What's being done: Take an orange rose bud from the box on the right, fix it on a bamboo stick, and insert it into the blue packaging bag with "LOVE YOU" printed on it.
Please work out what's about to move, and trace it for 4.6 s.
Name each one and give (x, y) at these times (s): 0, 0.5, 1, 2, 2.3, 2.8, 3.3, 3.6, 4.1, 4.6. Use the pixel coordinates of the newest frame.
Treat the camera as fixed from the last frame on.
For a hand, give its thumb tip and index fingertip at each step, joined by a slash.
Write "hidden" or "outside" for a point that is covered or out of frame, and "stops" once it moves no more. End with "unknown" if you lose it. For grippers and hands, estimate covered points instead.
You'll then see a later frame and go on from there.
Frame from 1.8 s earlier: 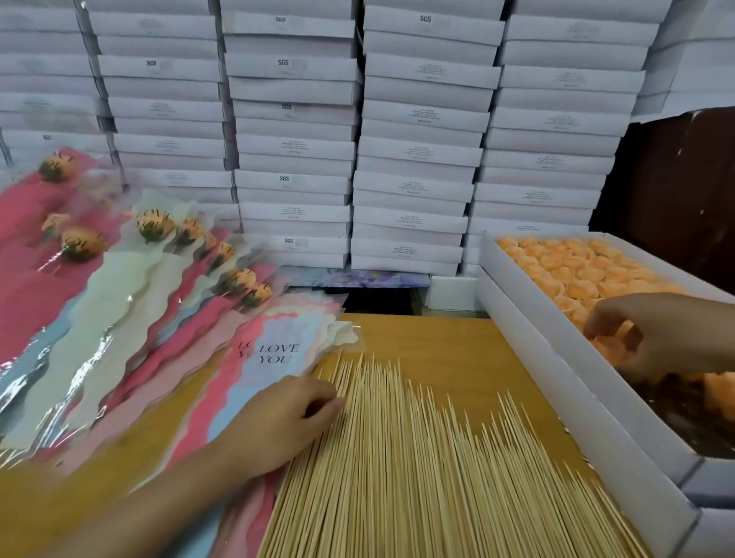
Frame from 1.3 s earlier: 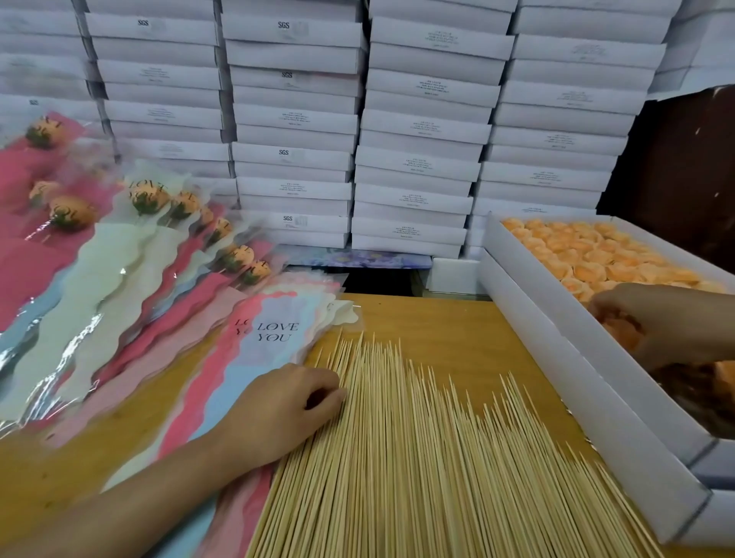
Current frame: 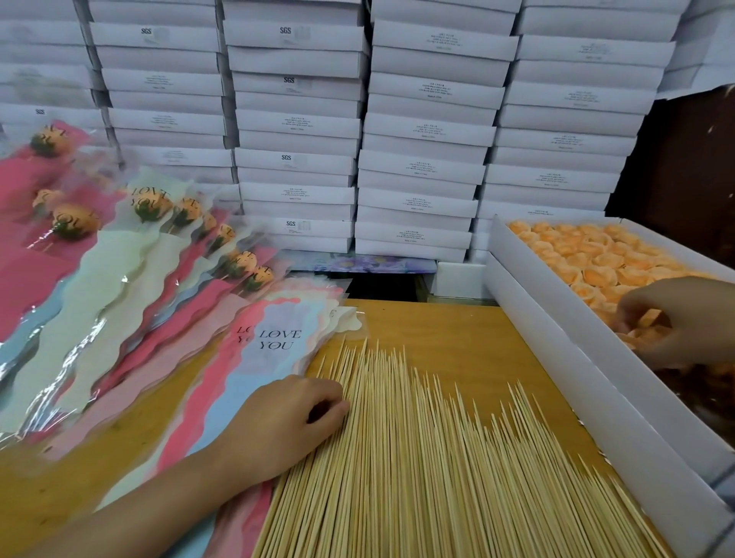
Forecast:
orange rose bud: (645, 338) hidden hidden (380, 404) (378, 405) (340, 359) (333, 352) stops
bamboo stick: hidden hidden hidden hidden hidden hidden hidden (448, 444) (436, 456) (450, 471)

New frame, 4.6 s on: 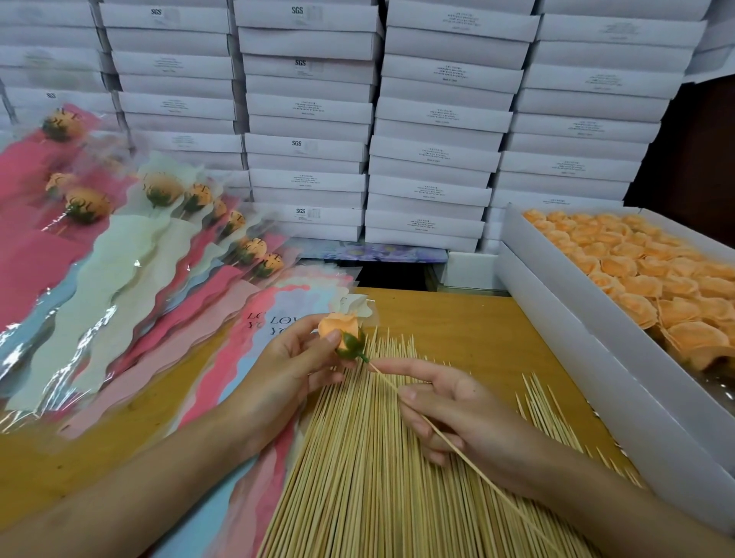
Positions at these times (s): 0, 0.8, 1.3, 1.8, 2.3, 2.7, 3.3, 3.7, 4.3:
orange rose bud: (342, 335) (346, 337) (347, 333) (266, 263) (278, 240) (385, 221) (402, 229) (403, 229) (437, 232)
bamboo stick: (464, 458) (460, 460) (455, 457) (435, 406) (437, 391) (474, 364) (478, 368) (479, 369) (491, 362)
blue LOVE YOU packaging bag: (223, 395) (223, 395) (223, 395) (223, 395) (223, 395) (221, 422) (210, 426) (205, 429) (345, 488)
left hand: (340, 335)/(353, 325) (344, 340)/(355, 323) (344, 330)/(353, 319) (262, 276)/(263, 268) (278, 335)/(264, 300) (283, 351)/(273, 307) (284, 354)/(290, 310) (282, 350)/(293, 333) (379, 387)/(388, 329)
right hand: (398, 391)/(364, 361) (390, 389)/(365, 366) (393, 386)/(364, 371) (400, 385)/(376, 407) (410, 363)/(376, 378) (444, 332)/(419, 342) (449, 337)/(427, 345) (450, 336)/(428, 344) (470, 324)/(439, 319)

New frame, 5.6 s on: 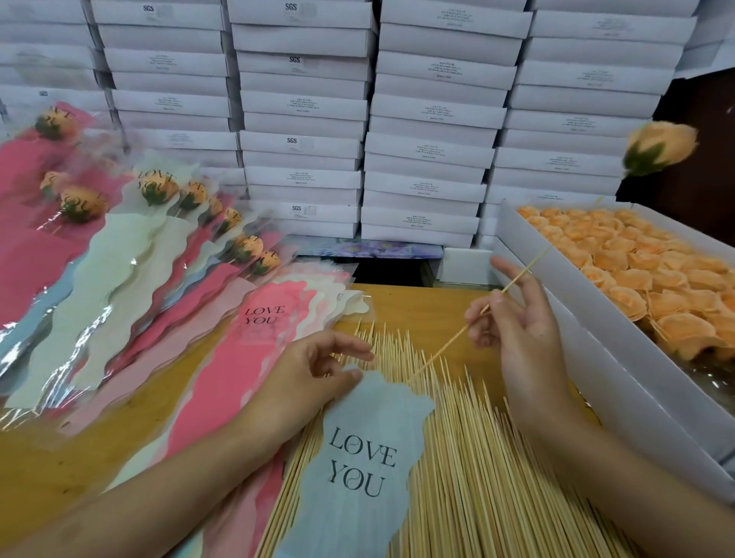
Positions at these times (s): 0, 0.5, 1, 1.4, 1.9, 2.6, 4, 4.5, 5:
orange rose bud: (659, 147) (675, 170) (541, 215) (464, 238) (500, 226) (500, 254) (485, 306) (447, 319) (441, 321)
bamboo stick: (511, 284) (514, 283) (461, 314) (413, 367) (426, 355) (415, 385) (370, 423) (359, 434) (359, 430)
blue LOVE YOU packaging bag: (345, 518) (351, 527) (365, 524) (365, 523) (373, 506) (364, 508) (333, 501) (328, 505) (328, 505)
left hand: (361, 371)/(369, 353) (368, 368)/(361, 365) (375, 369)/(370, 370) (376, 372)/(370, 358) (402, 421)/(404, 417) (399, 425)/(408, 407) (383, 412)/(403, 411) (384, 409)/(401, 402) (389, 402)/(402, 380)
right hand: (493, 289)/(487, 255) (489, 294)/(478, 272) (452, 313)/(434, 303) (411, 351)/(402, 357) (426, 332)/(422, 299) (467, 305)/(466, 273) (491, 309)/(493, 287) (468, 315)/(455, 304) (464, 316)/(447, 308)

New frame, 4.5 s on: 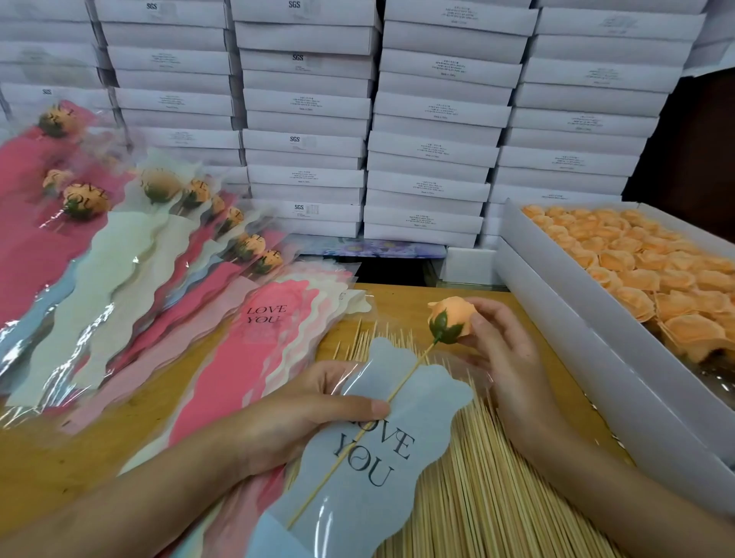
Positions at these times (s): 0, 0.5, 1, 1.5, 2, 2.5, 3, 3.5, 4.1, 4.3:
orange rose bud: (451, 319) (444, 321) (432, 326) (418, 342) (410, 349) (398, 368) (411, 363) (403, 371) (390, 393) (385, 403)
bamboo stick: (362, 435) (362, 431) (356, 429) (350, 435) (342, 442) (330, 452) (337, 444) (326, 452) (331, 460) (330, 463)
blue LOVE YOU packaging bag: (331, 509) (332, 508) (328, 503) (326, 503) (320, 504) (315, 500) (316, 476) (310, 478) stops
left hand: (387, 410)/(405, 403) (393, 403)/(406, 380) (389, 393)/(401, 364) (389, 396)/(399, 363) (364, 357)/(390, 363) (363, 352)/(389, 356) (370, 368)/(398, 366) (366, 367)/(397, 361) (383, 370)/(398, 374) (389, 384)/(405, 377)
right hand: (473, 315)/(459, 304) (469, 316)/(451, 308) (448, 333)/(438, 312) (429, 349)/(434, 328) (422, 357)/(426, 341) (424, 351)/(424, 354) (441, 332)/(441, 342) (420, 358)/(444, 363) (423, 350)/(444, 362) (425, 348)/(441, 359)

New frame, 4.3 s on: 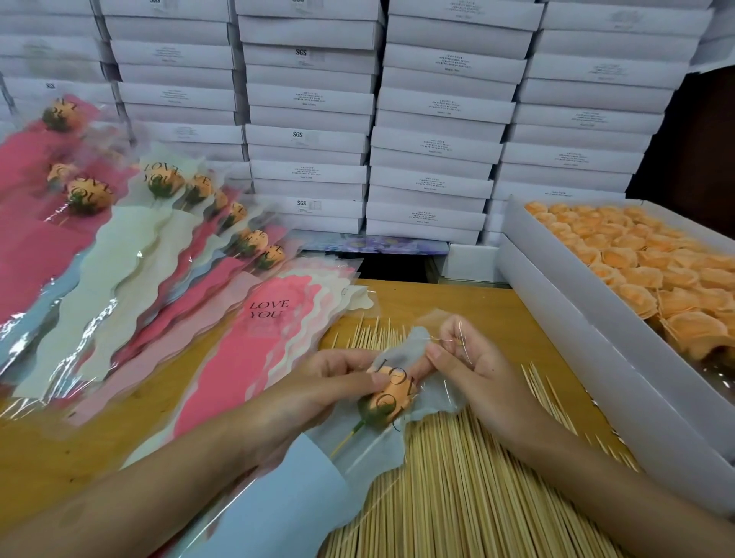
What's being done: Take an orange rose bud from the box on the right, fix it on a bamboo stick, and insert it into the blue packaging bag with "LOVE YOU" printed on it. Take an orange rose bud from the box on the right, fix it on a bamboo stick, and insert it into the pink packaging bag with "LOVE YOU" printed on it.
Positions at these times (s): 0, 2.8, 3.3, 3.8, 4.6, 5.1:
orange rose bud: (387, 397) (116, 158) stops
blue LOVE YOU packaging bag: (315, 472) hidden (60, 255) stops
right hand: (427, 343)/(443, 354) (482, 314)/(466, 316) (478, 317)/(461, 320) (467, 323)/(451, 337) (599, 302)/(582, 286) unknown

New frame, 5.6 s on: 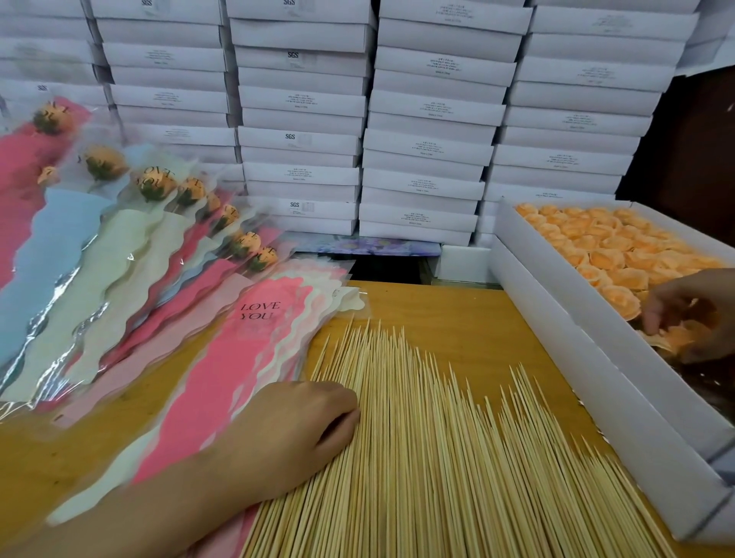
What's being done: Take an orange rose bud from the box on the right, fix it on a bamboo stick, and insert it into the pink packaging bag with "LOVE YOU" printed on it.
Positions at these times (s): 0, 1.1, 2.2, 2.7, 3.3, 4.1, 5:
orange rose bud: (680, 337) (676, 333) (384, 359) (362, 361) (332, 337) stops
bamboo stick: hidden hidden hidden hidden hidden (453, 430) (459, 469)
left hand: (361, 408)/(334, 432) (361, 409)/(336, 432) (349, 373)/(349, 365) (358, 390)/(354, 361) (335, 356)/(340, 331) (337, 345)/(338, 321) (331, 352)/(340, 330)
right hand: outside/(673, 327) (670, 357)/(648, 322) (391, 361)/(375, 342) (383, 382)/(379, 332) (404, 384)/(391, 352) (414, 342)/(399, 308) (375, 392)/(341, 375)

